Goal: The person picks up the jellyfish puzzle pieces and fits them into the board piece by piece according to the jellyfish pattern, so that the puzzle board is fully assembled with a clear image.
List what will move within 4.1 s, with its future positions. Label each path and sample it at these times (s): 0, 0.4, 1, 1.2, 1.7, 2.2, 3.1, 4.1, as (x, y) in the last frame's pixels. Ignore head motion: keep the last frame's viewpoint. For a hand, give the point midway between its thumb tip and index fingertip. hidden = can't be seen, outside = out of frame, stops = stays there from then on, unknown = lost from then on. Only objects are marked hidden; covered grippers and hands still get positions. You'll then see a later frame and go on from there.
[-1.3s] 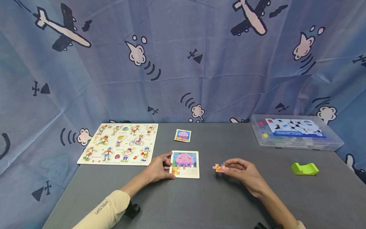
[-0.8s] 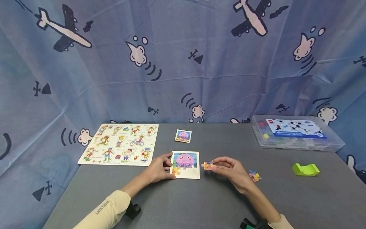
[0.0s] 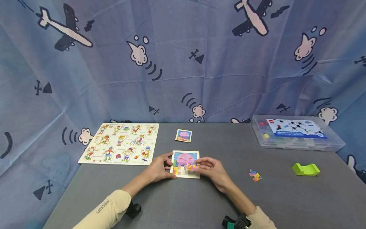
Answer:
pink and orange jigsaw piece: (192, 167) (185, 169) stops
right hand: (201, 166) (195, 168) (194, 169) (193, 170) (194, 169) (192, 169) (215, 161) (264, 170)

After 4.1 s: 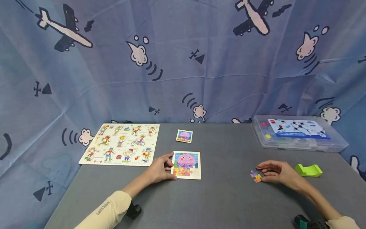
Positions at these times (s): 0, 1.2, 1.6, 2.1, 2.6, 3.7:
blue, yellow and pink jigsaw piece: (256, 176) (257, 169) (254, 167) (243, 165) (227, 165) (195, 170)
right hand: (265, 171) (266, 168) (264, 166) (254, 164) (237, 164) (206, 168)

